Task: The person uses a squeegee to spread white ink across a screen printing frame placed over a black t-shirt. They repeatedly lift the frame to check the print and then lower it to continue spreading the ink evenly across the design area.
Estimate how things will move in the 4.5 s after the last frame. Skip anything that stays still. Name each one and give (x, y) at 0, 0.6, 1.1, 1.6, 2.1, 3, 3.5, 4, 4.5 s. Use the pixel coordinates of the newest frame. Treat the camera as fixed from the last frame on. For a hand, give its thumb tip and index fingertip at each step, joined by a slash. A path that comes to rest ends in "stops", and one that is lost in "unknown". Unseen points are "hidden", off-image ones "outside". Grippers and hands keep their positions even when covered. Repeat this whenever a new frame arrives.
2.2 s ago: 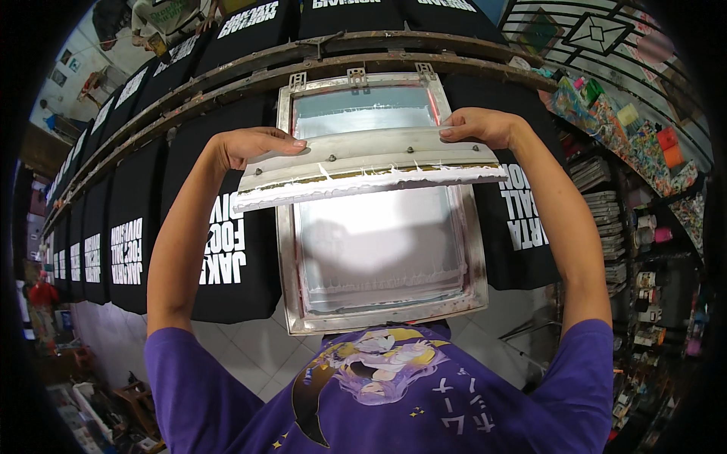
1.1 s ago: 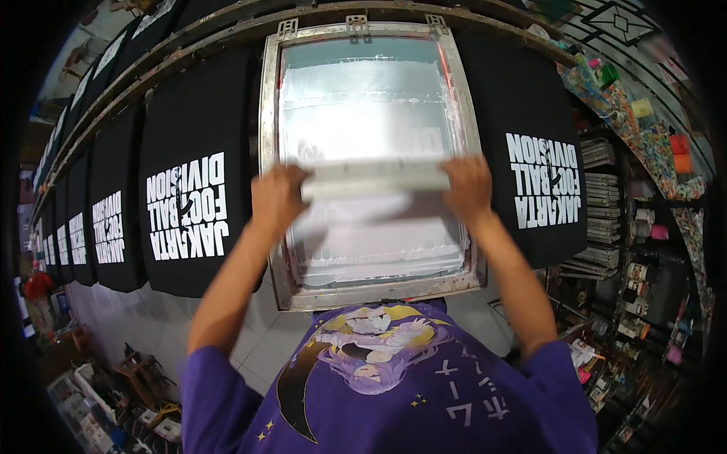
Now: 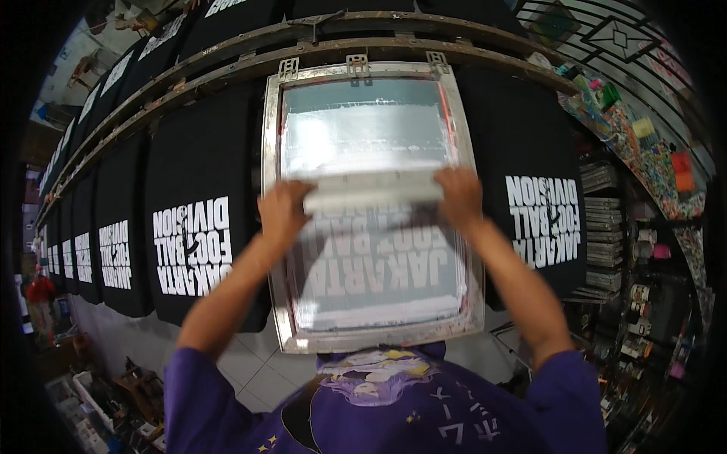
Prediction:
metal-handled squeegee: (373, 188) (383, 346) (367, 168) (379, 335) (365, 135) (377, 322) (381, 328) (419, 340) (474, 393)
aluminium screen printing frame: (371, 202) (371, 202) (371, 202) (371, 202) (371, 202) (371, 202) (375, 204) (429, 206) (543, 308)
left hand: (311, 209)/(309, 183) (324, 354)/(331, 340) (305, 199)/(294, 176) (322, 342)/(329, 331) (306, 168)/(292, 146) (294, 327)/(280, 317) (264, 300)/(268, 297) (327, 308)/(317, 297) (466, 348)/(448, 322)
right hand: (446, 193)/(439, 178) (449, 337)/(443, 331) (443, 186)/(440, 169) (446, 331)/(438, 322) (437, 161)/(432, 137) (460, 319)/(472, 295) (499, 262)/(488, 263) (547, 285)/(529, 278) (568, 396)/(561, 390)

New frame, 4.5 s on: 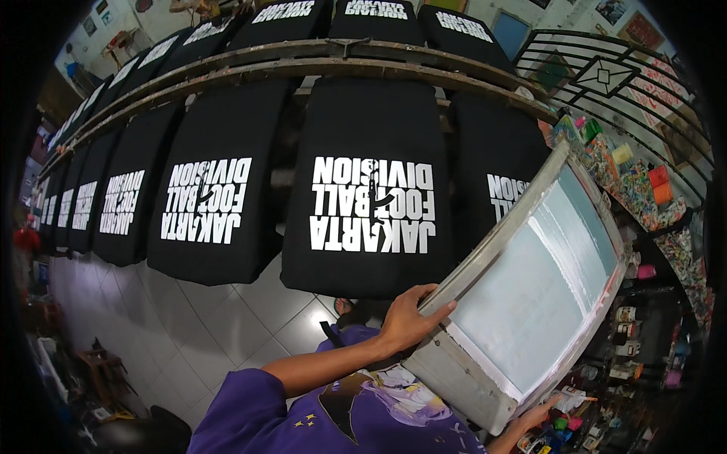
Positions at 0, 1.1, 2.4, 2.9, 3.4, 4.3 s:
metal-handled squeegee: (460, 382) (512, 343) (517, 286) (514, 283) (506, 283) (507, 276)
aluminium screen printing frame: (525, 289) (528, 244) (505, 197) (502, 196) (494, 197) (499, 192)
left hand: (452, 305)/(433, 288) (475, 297)/(460, 297) (455, 250)/(437, 249) (451, 251)/(435, 250) (464, 246)/(444, 247) (462, 242)/(443, 243)
right hand: (560, 393)/(551, 393) (582, 308)/(570, 309) (565, 242)/(559, 246) (568, 239)/(560, 242) (559, 231)/(553, 235) (561, 228)/(552, 230)

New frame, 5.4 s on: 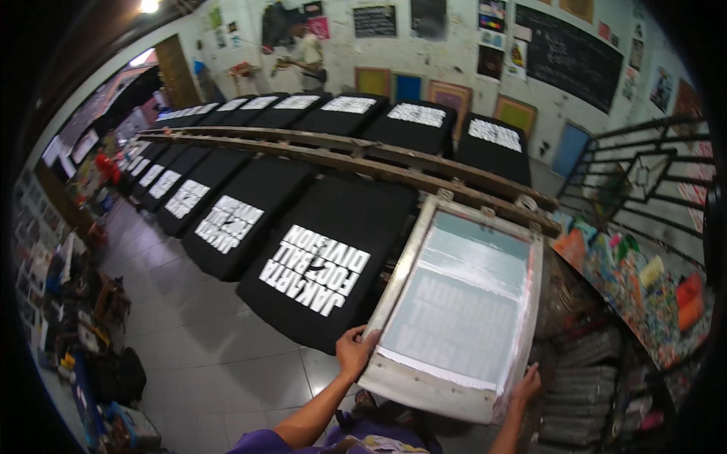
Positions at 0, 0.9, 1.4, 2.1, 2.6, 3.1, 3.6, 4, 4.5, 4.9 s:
metal-handled squeegee: (429, 388) (428, 392) (421, 393) (434, 383) (436, 382) (443, 369) (479, 260) (476, 332) (473, 289) (473, 263)
left hand: (375, 332)/(363, 329) (368, 329)/(361, 326) (380, 357)/(379, 343) (384, 370)/(395, 361) (384, 372)/(398, 363) (383, 358)/(400, 347) (447, 253)/(443, 245) (457, 294)/(465, 292) (442, 256)/(449, 250) (435, 268)/(431, 256)
right hand: (536, 363)/(524, 366) (537, 369)/(529, 368) (461, 424)/(467, 411) (483, 402)/(485, 390) (487, 403)/(487, 395) (494, 388)/(494, 378) (513, 279)/(519, 272) (481, 381)/(489, 377) (490, 330)/(501, 321) (514, 267)/(508, 264)

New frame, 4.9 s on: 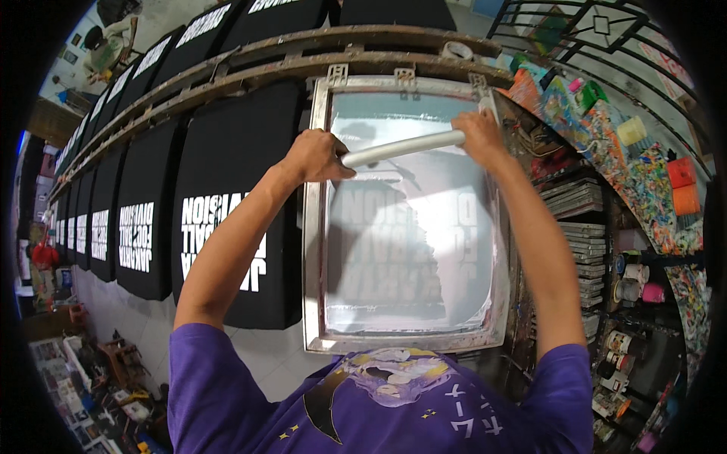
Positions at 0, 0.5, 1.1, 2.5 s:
metal-handled squeegee: (403, 149) (398, 247) (412, 136) (410, 267)
left hand: (353, 176)/(344, 160) (405, 326)/(372, 314) (359, 137)/(352, 127) (350, 271)/(358, 256)
right hand: (462, 137)/(452, 134) (413, 180)/(409, 185) (463, 147)/(469, 134) (474, 268)/(469, 259)

